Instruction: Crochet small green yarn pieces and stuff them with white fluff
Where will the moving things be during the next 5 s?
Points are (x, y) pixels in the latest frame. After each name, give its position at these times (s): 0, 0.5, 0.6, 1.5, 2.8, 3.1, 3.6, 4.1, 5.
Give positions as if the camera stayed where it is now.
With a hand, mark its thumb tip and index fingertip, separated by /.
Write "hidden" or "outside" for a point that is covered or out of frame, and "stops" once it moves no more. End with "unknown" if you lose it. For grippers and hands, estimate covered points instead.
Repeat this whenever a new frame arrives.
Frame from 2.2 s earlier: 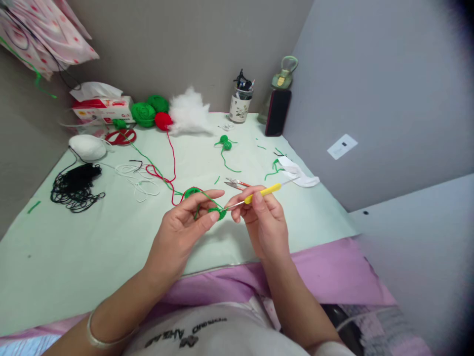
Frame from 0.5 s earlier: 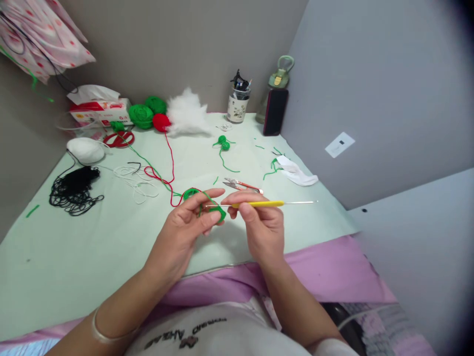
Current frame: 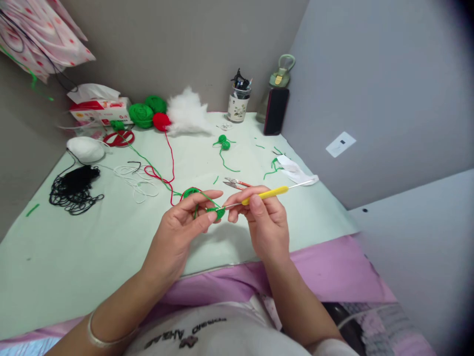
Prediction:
yellow-handled crochet hook: (268, 194) (262, 236) (277, 209) (267, 213) (265, 196) (271, 196) (272, 238) (276, 201) (239, 259)
left hand: (219, 210)/(220, 194) (221, 206)/(224, 192) (217, 205)/(220, 189) (225, 209)/(225, 193) (224, 210)/(224, 189) (220, 211)/(220, 191) (226, 213)/(215, 184) (222, 208)/(220, 191) (224, 212)/(220, 188)
right hand: (251, 195)/(237, 203) (233, 219)/(219, 211) (249, 206)/(235, 203) (240, 208)/(227, 205) (249, 194)/(237, 199) (253, 196)/(239, 202) (238, 223)/(223, 213) (256, 200)/(242, 203) (225, 228)/(208, 221)

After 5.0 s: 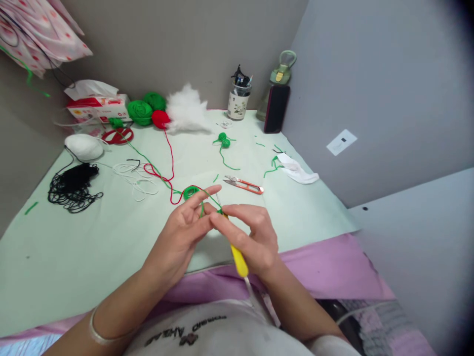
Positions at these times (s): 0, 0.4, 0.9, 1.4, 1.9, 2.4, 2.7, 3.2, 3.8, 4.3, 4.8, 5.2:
yellow-handled crochet hook: (238, 258) (266, 211) (264, 207) (269, 194) (245, 249) (245, 246) (273, 204) (271, 198) (261, 238) (269, 206) (271, 201) (280, 220)
small green crochet piece: (219, 212) (218, 213) (215, 210) (215, 210) (215, 214) (211, 208) (210, 207) (216, 212) (216, 211) (217, 211) (210, 210) (210, 208)
left hand: (224, 210)/(220, 186) (226, 208)/(221, 185) (225, 208)/(223, 189) (218, 209)/(221, 192) (220, 204)/(220, 187) (225, 204)/(221, 183) (216, 203)/(217, 190) (217, 209)/(221, 195) (226, 211)/(218, 183) (221, 209)/(220, 192) (217, 210)/(215, 190) (214, 210)/(216, 193)
right hand: (224, 227)/(207, 219) (237, 209)/(224, 203) (241, 205)/(229, 204) (253, 195)/(237, 200) (227, 221)/(211, 214) (225, 218)/(212, 208) (250, 202)/(237, 200) (252, 198)/(236, 203) (231, 219)/(218, 211) (246, 205)/(232, 203) (249, 201)/(234, 204) (246, 217)/(232, 211)

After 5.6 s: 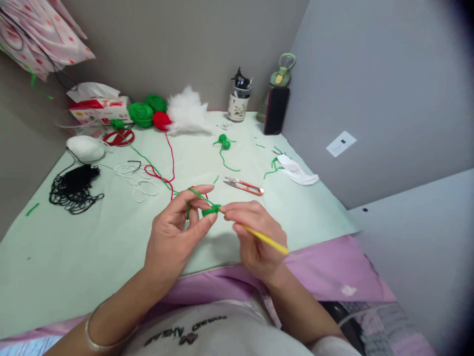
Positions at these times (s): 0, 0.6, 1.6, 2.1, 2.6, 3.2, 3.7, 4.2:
yellow-handled crochet hook: (270, 241) (263, 220) (273, 208) (274, 207) (264, 234) (268, 193) (260, 270) (262, 286)
small green crochet piece: (212, 210) (216, 211) (213, 212) (213, 213) (215, 212) (217, 211) (215, 223) (201, 250)
left hand: (217, 211)/(212, 187) (223, 207)/(219, 185) (217, 211)/(218, 196) (217, 208)/(219, 189) (220, 204)/(224, 192) (220, 210)/(222, 195) (217, 225)/(229, 209) (204, 254)/(216, 241)
right hand: (232, 225)/(218, 217) (229, 213)/(217, 206) (247, 207)/(231, 206) (251, 207)/(235, 207) (234, 216)/(223, 207) (251, 194)/(238, 200) (232, 236)/(216, 227) (227, 254)/(207, 257)

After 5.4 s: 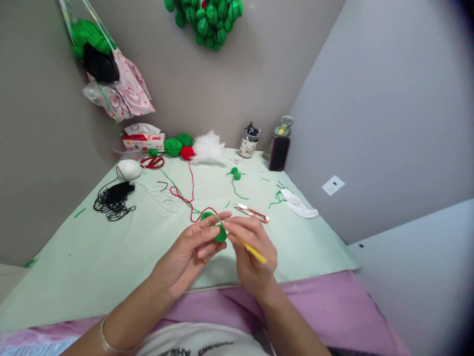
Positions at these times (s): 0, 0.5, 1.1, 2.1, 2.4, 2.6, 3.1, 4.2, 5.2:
yellow-handled crochet hook: (254, 252) (256, 218) (254, 221) (258, 228) (262, 239) (265, 233) (269, 226) (250, 265) (245, 267)
small green crochet piece: (221, 233) (228, 232) (236, 239) (228, 236) (230, 240) (233, 240) (227, 237) (228, 236) (225, 232)
left hand: (223, 223)/(227, 215) (230, 231)/(234, 215) (238, 248)/(236, 218) (233, 233)/(226, 209) (237, 235)/(226, 206) (234, 234)/(227, 207) (230, 236)/(226, 209) (234, 227)/(235, 215) (234, 230)/(229, 211)
right hand: (235, 235)/(224, 227) (245, 216)/(236, 219) (250, 218)/(241, 222) (245, 224)/(237, 225) (238, 236)/(232, 230) (246, 230)/(240, 229) (256, 225)/(246, 232) (237, 241)/(228, 233) (234, 244)/(223, 235)

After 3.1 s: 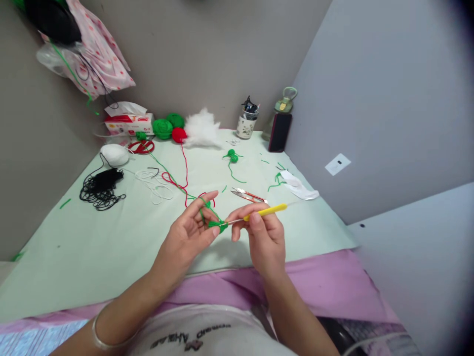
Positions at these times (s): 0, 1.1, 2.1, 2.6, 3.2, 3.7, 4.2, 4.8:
yellow-handled crochet hook: (266, 212) (244, 256) (239, 258) (267, 219) (263, 227) (261, 216) (262, 212) (272, 222)
left hand: (222, 224)/(218, 194) (226, 215)/(228, 201) (226, 218)/(221, 196) (226, 217)/(227, 200) (229, 218)/(227, 197) (226, 219)/(228, 202) (225, 221)/(226, 202) (223, 220)/(222, 203)
right hand: (251, 212)/(240, 220) (230, 229)/(218, 222) (227, 232)/(213, 224) (241, 215)/(230, 214) (233, 219)/(223, 215) (242, 211)/(231, 212) (241, 210)/(230, 212) (245, 219)/(233, 217)

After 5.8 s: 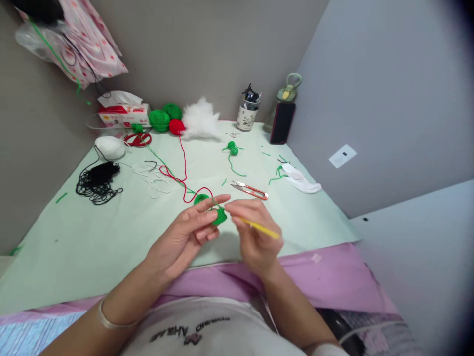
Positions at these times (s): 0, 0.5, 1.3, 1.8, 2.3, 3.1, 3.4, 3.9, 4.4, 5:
yellow-handled crochet hook: (263, 229) (264, 198) (277, 211) (253, 241) (264, 201) (241, 258) (268, 209) (279, 217) (265, 205) (263, 213)
left hand: (221, 209)/(227, 200) (221, 214)/(225, 198) (223, 210)/(228, 193) (224, 209)/(230, 196) (226, 215)/(228, 197) (226, 211)/(228, 194) (223, 213)/(229, 195) (220, 206)/(227, 199) (227, 213)/(229, 193) (230, 220)/(232, 195)
right hand: (236, 216)/(224, 210) (250, 197)/(238, 204) (254, 207)/(241, 207) (233, 218)/(221, 211) (247, 200)/(236, 205) (228, 226)/(214, 221) (249, 208)/(235, 209) (249, 210)/(239, 206) (246, 206)/(233, 208) (241, 207)/(230, 210)

